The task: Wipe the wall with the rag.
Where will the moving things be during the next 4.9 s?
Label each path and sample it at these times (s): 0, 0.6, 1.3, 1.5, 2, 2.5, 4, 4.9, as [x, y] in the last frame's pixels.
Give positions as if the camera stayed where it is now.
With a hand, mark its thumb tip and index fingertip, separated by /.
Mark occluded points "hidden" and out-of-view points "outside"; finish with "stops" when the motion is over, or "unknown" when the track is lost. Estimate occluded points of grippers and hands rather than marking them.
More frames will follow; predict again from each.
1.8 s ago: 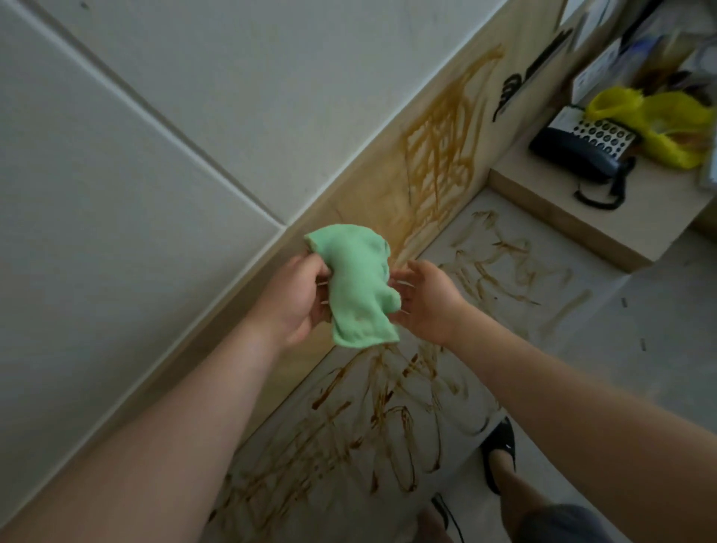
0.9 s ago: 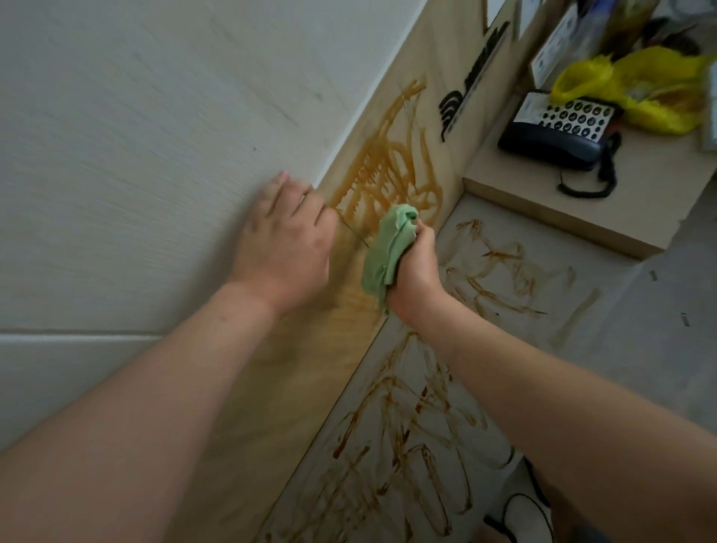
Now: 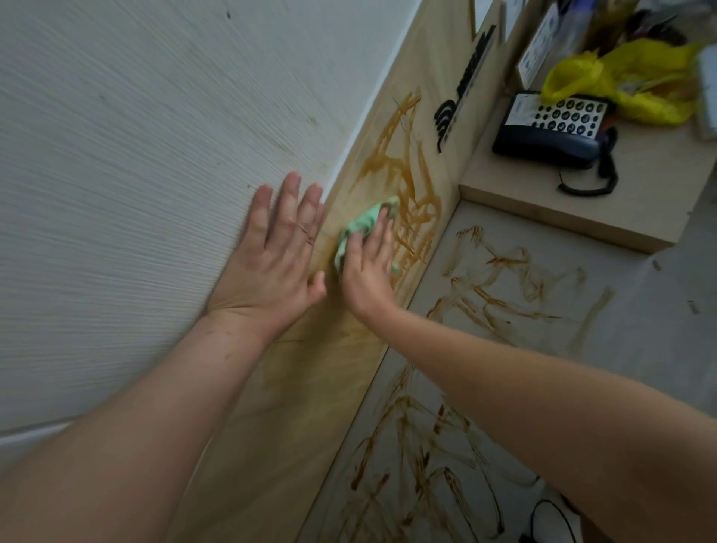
green rag: [363, 230] [386, 138] [415, 177] [426, 214] [424, 258] [401, 173] [378, 295] [392, 312]
left hand: [333, 267]/[322, 190] [332, 263]/[316, 189] [381, 222]/[380, 144] [381, 223]/[379, 143] [380, 231]/[382, 153] [383, 226]/[384, 148] [376, 233]/[377, 155] [374, 230]/[379, 156]
right hand: [355, 229]/[384, 204] [387, 133]/[408, 107] [424, 165]/[436, 157] [440, 187]/[442, 195] [437, 246]/[428, 253] [402, 177]/[419, 159] [375, 298]/[394, 281] [403, 305]/[395, 314]

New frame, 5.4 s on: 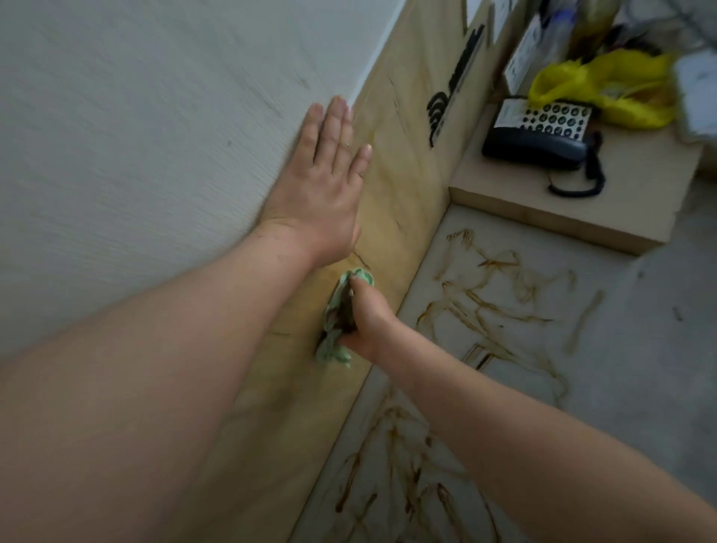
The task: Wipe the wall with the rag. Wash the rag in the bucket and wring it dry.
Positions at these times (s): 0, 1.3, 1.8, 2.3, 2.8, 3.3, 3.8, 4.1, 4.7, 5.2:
green rag: [339, 315] outside hidden hidden hidden hidden hidden hidden hidden hidden
left hand: [366, 206]/[370, 139] outside unknown
right hand: [354, 277]/[335, 292] outside unknown

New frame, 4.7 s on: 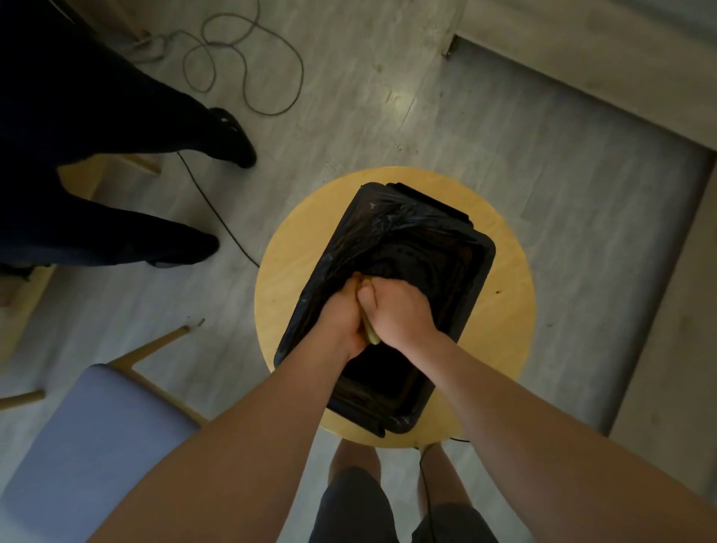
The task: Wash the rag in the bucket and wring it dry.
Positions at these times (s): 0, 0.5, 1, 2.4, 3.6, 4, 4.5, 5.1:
green rag: [369, 322] [357, 308] [367, 309] [358, 315] [358, 290] [368, 298] [370, 292] [378, 292]
left hand: [359, 277]/[382, 287] [356, 288]/[380, 297] [365, 303]/[379, 292] [350, 299]/[372, 302] [362, 292]/[380, 305] [369, 302]/[382, 295] [362, 293]/[380, 305] [348, 289]/[355, 307]
right hand: [367, 280]/[372, 303] [359, 299]/[357, 320] [373, 284]/[382, 293] [365, 293]/[374, 303] [353, 296]/[358, 316] [378, 280]/[383, 287] [356, 300]/[360, 323] [409, 260]/[420, 261]

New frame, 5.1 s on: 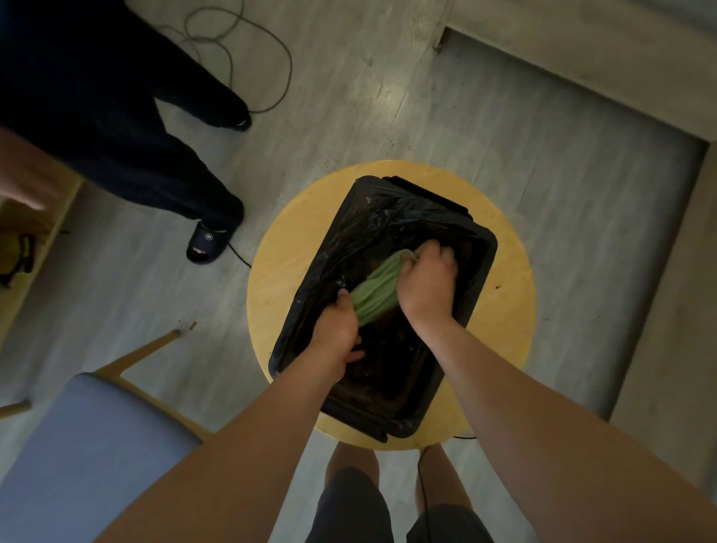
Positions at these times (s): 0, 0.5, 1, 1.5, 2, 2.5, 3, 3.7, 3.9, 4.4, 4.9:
green rag: [376, 290] [356, 306] [376, 291] [361, 297] [378, 300] [374, 305] [375, 292] [378, 273] [366, 293] [367, 294] [375, 290]
left hand: [345, 288]/[352, 307] [360, 286]/[379, 294] [358, 299]/[374, 305] [355, 280]/[382, 288] [363, 293]/[381, 291] [358, 292]/[351, 294] [363, 286]/[382, 295] [357, 284]/[372, 289] [360, 269]/[389, 284] [355, 295]/[370, 288] [344, 306]/[340, 304]
right hand: [407, 256]/[419, 258] [358, 304]/[361, 327] [392, 259]/[411, 255] [364, 297]/[365, 314] [401, 258]/[409, 263] [403, 260]/[403, 277] [364, 308]/[368, 331] [389, 271]/[406, 263] [357, 296]/[361, 305] [387, 255]/[405, 258] [415, 267]/[424, 245]

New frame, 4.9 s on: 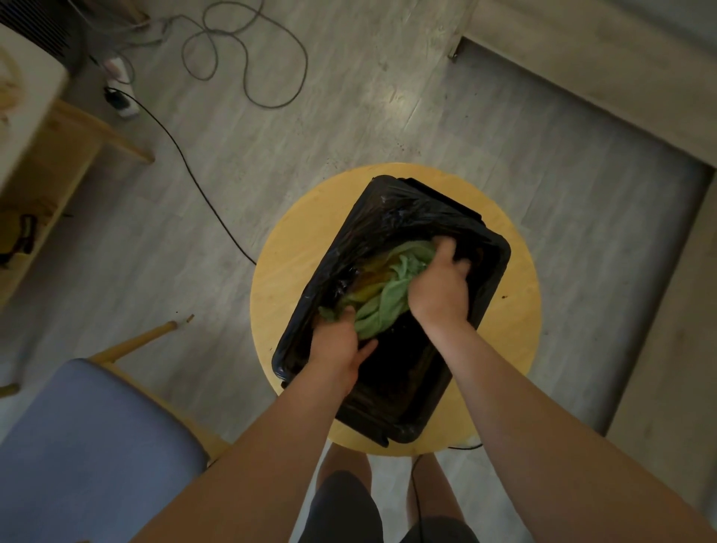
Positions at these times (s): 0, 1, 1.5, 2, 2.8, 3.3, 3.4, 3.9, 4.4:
green rag: [383, 291] [374, 292] [406, 313] [411, 296] [427, 333] [413, 325] [415, 322] [408, 316] [419, 320]
left hand: [351, 306]/[346, 304] [361, 308]/[357, 295] [391, 338]/[393, 319] [419, 327]/[392, 276] [408, 343]/[401, 311] [389, 316]/[388, 323] [383, 313]/[380, 330] [388, 343]/[385, 339] [408, 366]/[423, 252]
right hand: [425, 271]/[435, 249] [401, 272]/[425, 267] [420, 287]/[411, 308] [427, 284]/[409, 287] [403, 354]/[392, 345] [414, 353]/[428, 353] [411, 340]/[418, 337] [411, 338]/[409, 317] [422, 367]/[430, 346]

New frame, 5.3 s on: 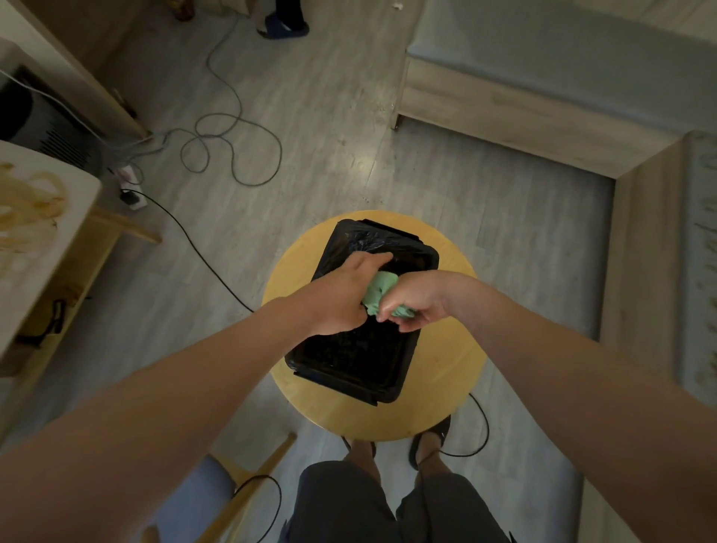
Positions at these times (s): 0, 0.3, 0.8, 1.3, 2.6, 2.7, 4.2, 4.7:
green rag: [382, 294] [371, 302] [367, 297] [371, 292] [367, 292] [368, 290] outside outside
left hand: [362, 309]/[388, 251] [362, 305]/[378, 268] [347, 300]/[348, 305] [356, 308]/[365, 267] [343, 295]/[347, 296] [343, 293]/[346, 295] outside outside
right hand: [379, 319]/[378, 317] [377, 329]/[378, 320] [370, 293]/[376, 292] [374, 321]/[382, 311] [366, 280]/[377, 277] [366, 278]/[377, 274] outside outside

